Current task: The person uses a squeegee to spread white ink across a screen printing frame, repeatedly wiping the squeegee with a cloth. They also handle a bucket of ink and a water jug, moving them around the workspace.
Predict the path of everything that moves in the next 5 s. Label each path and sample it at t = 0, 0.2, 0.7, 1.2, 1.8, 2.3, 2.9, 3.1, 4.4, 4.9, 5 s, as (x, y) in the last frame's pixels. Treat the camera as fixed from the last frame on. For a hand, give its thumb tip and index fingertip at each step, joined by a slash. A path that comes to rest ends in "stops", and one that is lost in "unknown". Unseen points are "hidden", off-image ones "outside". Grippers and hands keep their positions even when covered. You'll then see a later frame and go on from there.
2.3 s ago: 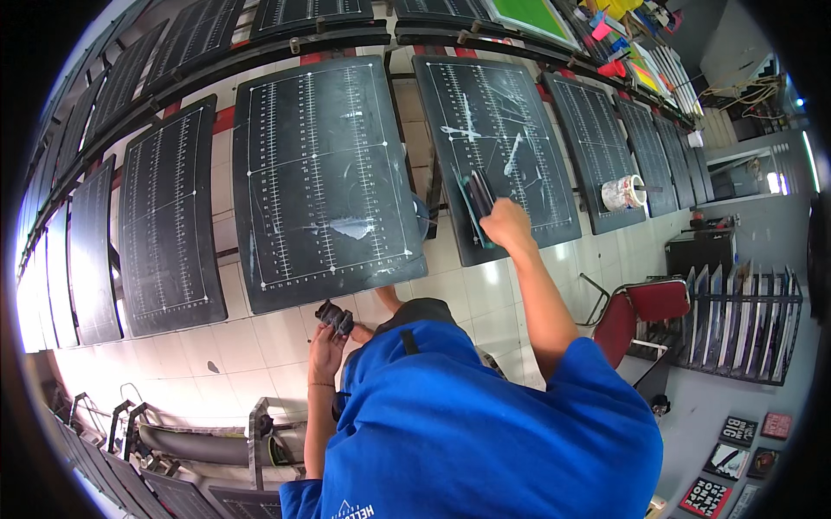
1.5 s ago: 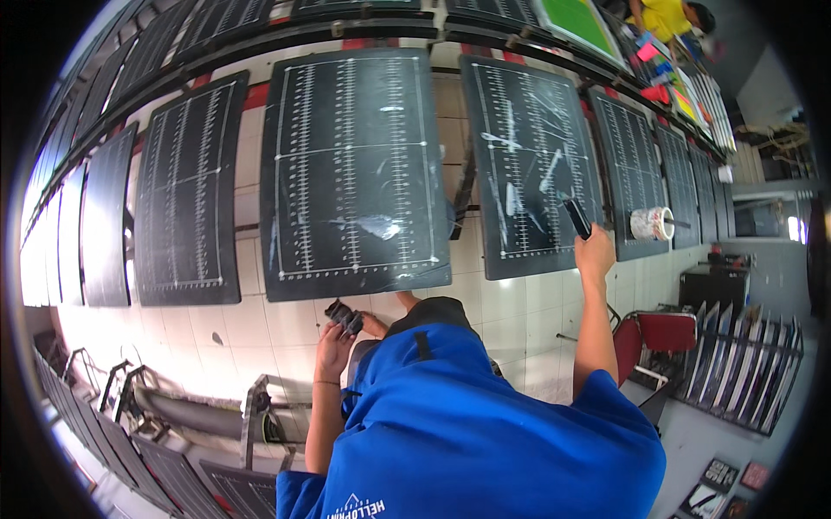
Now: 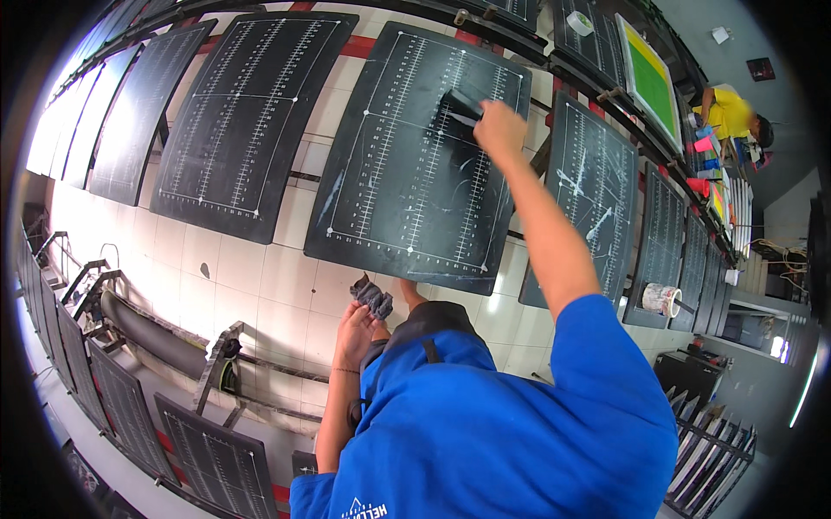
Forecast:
black squeegee with green blade: (464, 108) (405, 204) (431, 200) (618, 247) (617, 266) (607, 193) (462, 149) (464, 250) (383, 187) (444, 84) (478, 39)
dark gray cloth rag: (371, 297) (379, 289) (380, 279) (370, 292) (355, 288) (363, 294) (368, 310) (396, 293) (386, 280) (388, 283) (386, 294)
left hand: (365, 306)/(363, 303) (372, 298)/(370, 294) (373, 284)/(372, 279) (360, 298)/(365, 291) (347, 293)/(349, 287) (356, 301)/(358, 296) (364, 318)/(361, 314) (390, 300)/(388, 296) (378, 287)/(380, 280) (383, 291)/(380, 289) (382, 305)/(377, 302)
right hand: (487, 120)/(483, 113) (434, 219)/(427, 205) (454, 210)/(446, 204) (623, 260)/(620, 256) (615, 284)/(617, 286) (610, 213)/(617, 205) (491, 171)/(483, 147) (489, 270)/(477, 248) (402, 204)/(406, 188) (464, 103)/(467, 90) (492, 58)/(498, 52)

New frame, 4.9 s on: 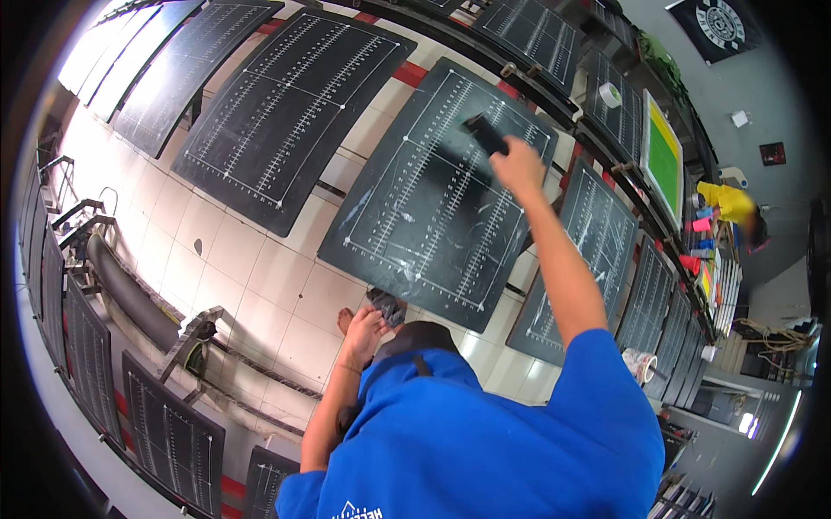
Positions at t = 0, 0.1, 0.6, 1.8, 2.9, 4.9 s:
black squeegee with green blade: (486, 135) (523, 99) (396, 131) (482, 152) (491, 204) (586, 256)
dark gray cloth rag: (387, 306) (382, 316) (373, 311) (370, 307) (394, 321) (461, 318)
left hand: (380, 313)/(378, 310) (376, 325)/(372, 322) (369, 322)/(364, 318) (364, 317)/(360, 314) (386, 326)/(388, 322) (452, 327)/(452, 320)
right hand: (499, 157)/(504, 145) (531, 120)/(537, 115) (419, 142)/(420, 139) (499, 162)/(494, 146) (515, 227)/(512, 207) (608, 270)/(601, 256)

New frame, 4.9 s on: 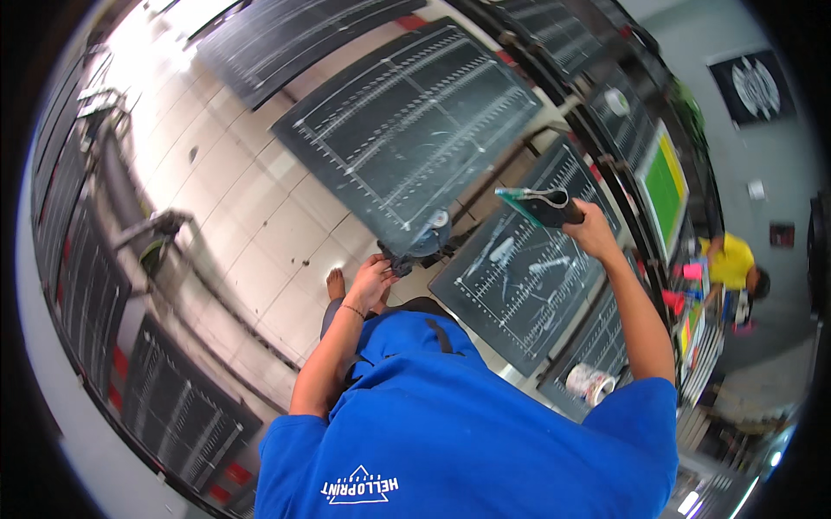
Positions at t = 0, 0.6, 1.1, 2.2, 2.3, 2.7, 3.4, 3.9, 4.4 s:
black squeegee with green blade: (540, 206) (592, 243) (581, 274) (395, 232) (417, 209) (375, 274) (538, 327) (539, 312) (543, 288)
dark gray cloth rag: (395, 259) (362, 259) (319, 262) (306, 270) (302, 267) (308, 256) (240, 129) (275, 165) (420, 266)
left hand: (382, 265)/(385, 259) (352, 261)/(357, 256) (311, 269)/(309, 263) (300, 279)/(296, 272) (294, 276)/(293, 269) (301, 261)/(300, 256) (237, 134)/(232, 131) (284, 166)/(276, 164) (407, 286)/(410, 277)
right hand: (565, 229)/(559, 211) (590, 262)/(601, 252) (577, 289)/(588, 288) (420, 249)/(414, 232) (440, 230)/(436, 212) (392, 295)/(394, 274) (538, 351)/(541, 341) (543, 338)/(545, 330) (542, 316)/(544, 314)

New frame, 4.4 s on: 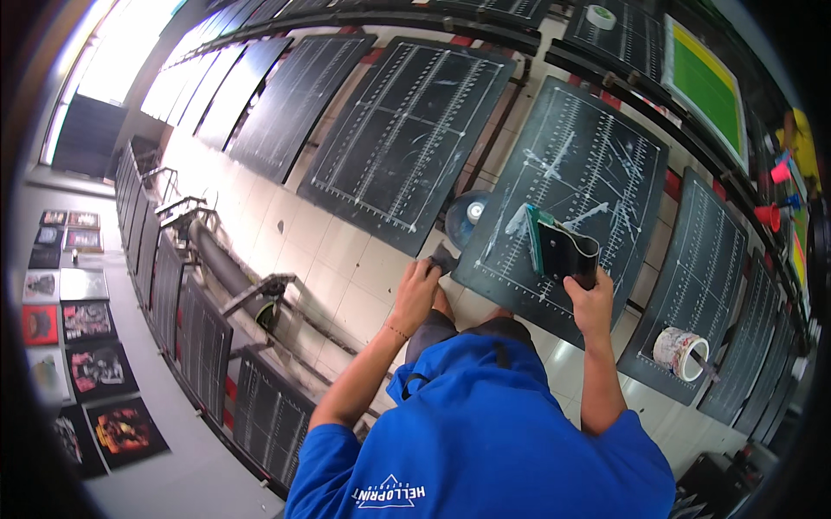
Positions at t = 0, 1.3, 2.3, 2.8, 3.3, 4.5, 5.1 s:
black squeegee with green blade: (561, 248) (527, 300) (459, 223) (493, 58) (401, 141) (406, 126) (355, 203)
dark gray cloth rag: (443, 259) (509, 123) (381, 47) (346, 127) (299, 152) (284, 241) (303, 298)
left hand: (435, 281)/(436, 272) (493, 127)/(498, 130) (378, 52)/(378, 50) (335, 136)/(339, 133) (292, 157)/(295, 153) (280, 244)/(282, 242) (301, 297)/(301, 295)
right hand: (569, 279)/(573, 278) (506, 321)/(522, 316) (439, 245)/(459, 237) (493, 74)/(507, 65) (410, 158)/(407, 138) (426, 138)/(423, 123) (366, 219)/(362, 197)

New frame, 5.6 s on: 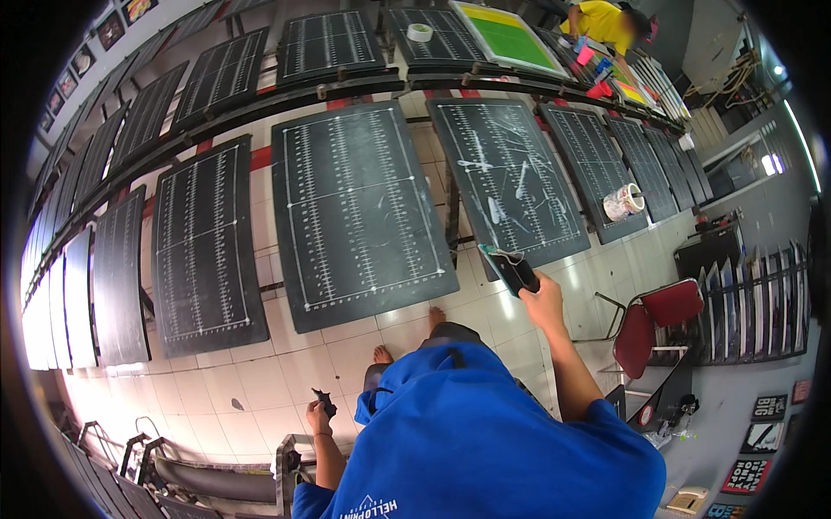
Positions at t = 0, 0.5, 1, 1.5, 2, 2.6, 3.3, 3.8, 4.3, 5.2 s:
black squeegee with green blade: (509, 270) (497, 210) (473, 136) (513, 217) (475, 121) (553, 224) (502, 134) (506, 108) (533, 230) (526, 186)
dark gray cloth rag: (325, 402) (381, 405) (447, 412) (461, 403) (448, 398) (442, 368) (449, 386) (441, 361) (447, 380) (444, 383)
left hand: (323, 401)/(322, 398) (378, 401)/(376, 400) (448, 414)/(444, 413) (459, 402)/(457, 402) (447, 397)/(444, 397) (439, 368)/(436, 367) (446, 384)/(443, 383) (440, 364)/(438, 362) (446, 380)/(443, 378) (443, 383)/(441, 381)
right hand: (523, 288)/(523, 275) (514, 225)/(506, 205) (489, 137)/(481, 127) (532, 228)/(520, 213) (491, 127)/(483, 117) (569, 238)/(558, 221) (519, 143)/(510, 134) (519, 116)/(514, 109) (548, 236)/(537, 222) (541, 198)/(531, 181)

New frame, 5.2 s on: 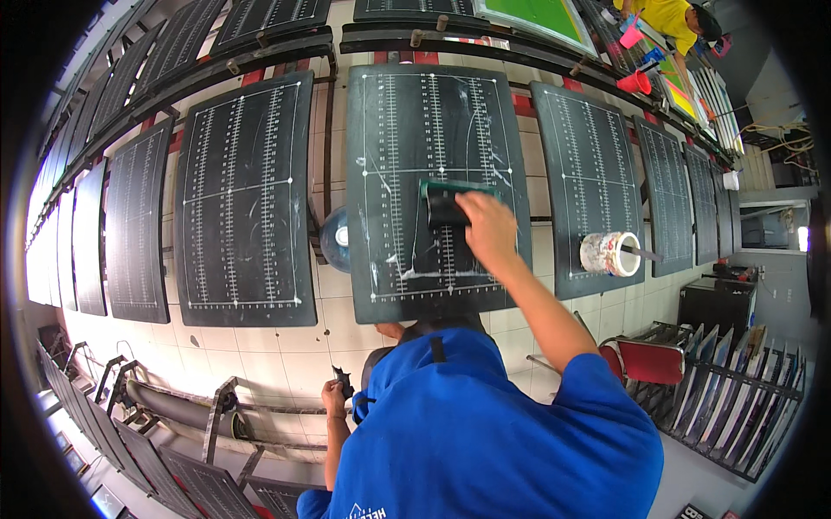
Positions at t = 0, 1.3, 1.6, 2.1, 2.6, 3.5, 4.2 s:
black squeegee with green blade: (452, 202) (487, 169) (490, 273) (481, 264) (424, 264) (438, 303) (374, 111)
dark gray cloth rag: (343, 381) (346, 370) (333, 367) (327, 386) (338, 388) (346, 401) (356, 403)
left hand: (341, 382)/(340, 379) (344, 369)/(344, 367) (332, 366)/(332, 364) (325, 386)/(325, 383) (335, 389)/(334, 386) (344, 399)/(342, 396) (355, 404)/(352, 402)
right hand: (473, 223)/(461, 198) (511, 187)/(500, 166) (507, 290)/(503, 267) (502, 279)/(498, 256) (428, 294)/(441, 283) (467, 310)/(445, 298) (400, 114)/(389, 105)

